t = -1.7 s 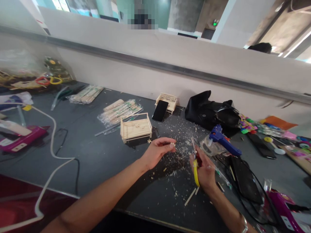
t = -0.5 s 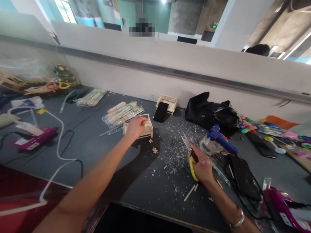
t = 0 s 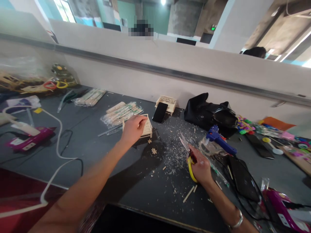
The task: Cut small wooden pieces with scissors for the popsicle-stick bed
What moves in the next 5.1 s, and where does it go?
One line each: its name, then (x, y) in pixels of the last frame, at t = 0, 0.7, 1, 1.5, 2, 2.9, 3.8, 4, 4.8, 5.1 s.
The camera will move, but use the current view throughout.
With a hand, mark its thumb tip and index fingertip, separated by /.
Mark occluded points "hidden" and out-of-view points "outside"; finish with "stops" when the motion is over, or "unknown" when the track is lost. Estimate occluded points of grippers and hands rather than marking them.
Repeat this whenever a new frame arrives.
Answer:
scissors with yellow and red handles: (190, 155) (188, 154) (193, 157) (195, 158) (194, 163) (188, 157) stops
small wooden flower-shaped piece: (150, 141) (151, 142) (173, 145) (178, 147) (184, 157) (172, 136) (172, 137) (172, 138) (174, 146) (174, 145)
left hand: (143, 121)/(148, 122) (150, 144)/(151, 144) (177, 145)/(172, 143) (182, 149)/(177, 147) (188, 162)/(183, 157) (174, 140)/(171, 136) (174, 141)/(170, 136) (173, 139)/(170, 136) (178, 147)/(175, 145) (178, 148)/(175, 145)
right hand: (190, 157)/(185, 145) (190, 158)/(185, 146) (191, 156)/(189, 145) (191, 155)/(190, 145) (188, 158)/(186, 149) (192, 159)/(185, 149) (192, 161)/(183, 151) (193, 160)/(184, 151) (191, 161)/(183, 146) (191, 161)/(184, 146)

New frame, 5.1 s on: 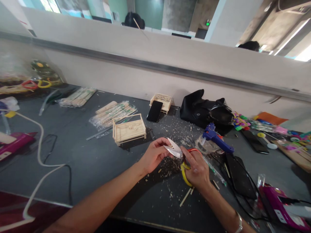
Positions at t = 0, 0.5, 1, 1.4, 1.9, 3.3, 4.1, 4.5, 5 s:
left hand: (173, 149)/(170, 146) (175, 151)/(170, 148) (176, 153)/(171, 149) stops

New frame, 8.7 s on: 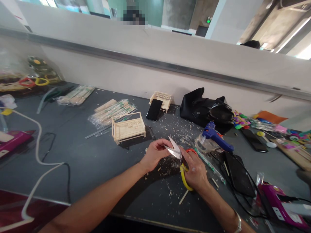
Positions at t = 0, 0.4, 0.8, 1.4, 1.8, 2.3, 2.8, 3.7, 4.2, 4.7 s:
scissors with yellow and red handles: (182, 159) (182, 159) (181, 159) (181, 160) (181, 159) (183, 158) (181, 157) (188, 155) (182, 159) (181, 159)
left hand: (176, 152)/(171, 148) (176, 153)/(171, 149) (176, 153)/(171, 148) (176, 155)/(171, 150) (176, 151)/(171, 149) (174, 149)/(170, 146) (175, 153)/(169, 147) (171, 144)/(168, 142) (173, 149)/(168, 145) (174, 153)/(169, 144)
right hand: (185, 162)/(177, 146) (187, 163)/(178, 146) (186, 163)/(177, 146) (186, 164)/(177, 146) (186, 163)/(176, 147) (186, 160)/(180, 144) (186, 161)/(177, 146) (187, 155)/(183, 146) (184, 162)/(176, 147) (185, 162)/(175, 146)

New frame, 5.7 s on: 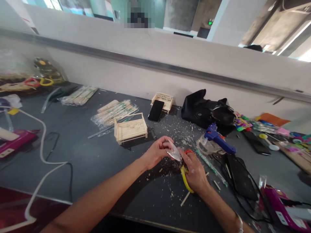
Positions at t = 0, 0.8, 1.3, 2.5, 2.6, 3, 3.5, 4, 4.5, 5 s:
left hand: (176, 155)/(173, 143) (177, 156)/(172, 144) (176, 154)/(171, 145) (177, 152)/(168, 147) (176, 152)/(168, 148) (175, 152)/(168, 148) (173, 151)/(168, 147) (176, 150)/(165, 144) (175, 148)/(169, 142) (174, 152)/(171, 146)

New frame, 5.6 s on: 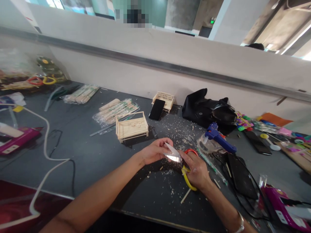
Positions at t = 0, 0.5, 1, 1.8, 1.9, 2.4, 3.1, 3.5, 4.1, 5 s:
scissors with yellow and red handles: (182, 161) (182, 161) (181, 162) (181, 161) (181, 162) (182, 162) (184, 156) (185, 155) (190, 154) (184, 158)
small wooden flower-shaped piece: (170, 151) (170, 151) (169, 151) (169, 151) (169, 151) (168, 151) (168, 138) (169, 138) (172, 142) (168, 144)
left hand: (174, 152)/(172, 148) (172, 153)/(171, 147) (173, 151)/(171, 147) (172, 154)/(170, 147) (172, 154)/(170, 147) (171, 155)/(170, 147) (172, 141)/(164, 136) (172, 139)/(164, 136) (174, 141)/(169, 136) (173, 150)/(172, 136)
right hand: (186, 163)/(176, 152) (185, 163)/(176, 152) (185, 164)/(175, 153) (185, 163)/(176, 153) (185, 162)/(176, 153) (187, 163)/(177, 153) (189, 161)/(180, 150) (188, 159)/(181, 150) (189, 154)/(186, 145) (188, 161)/(178, 146)

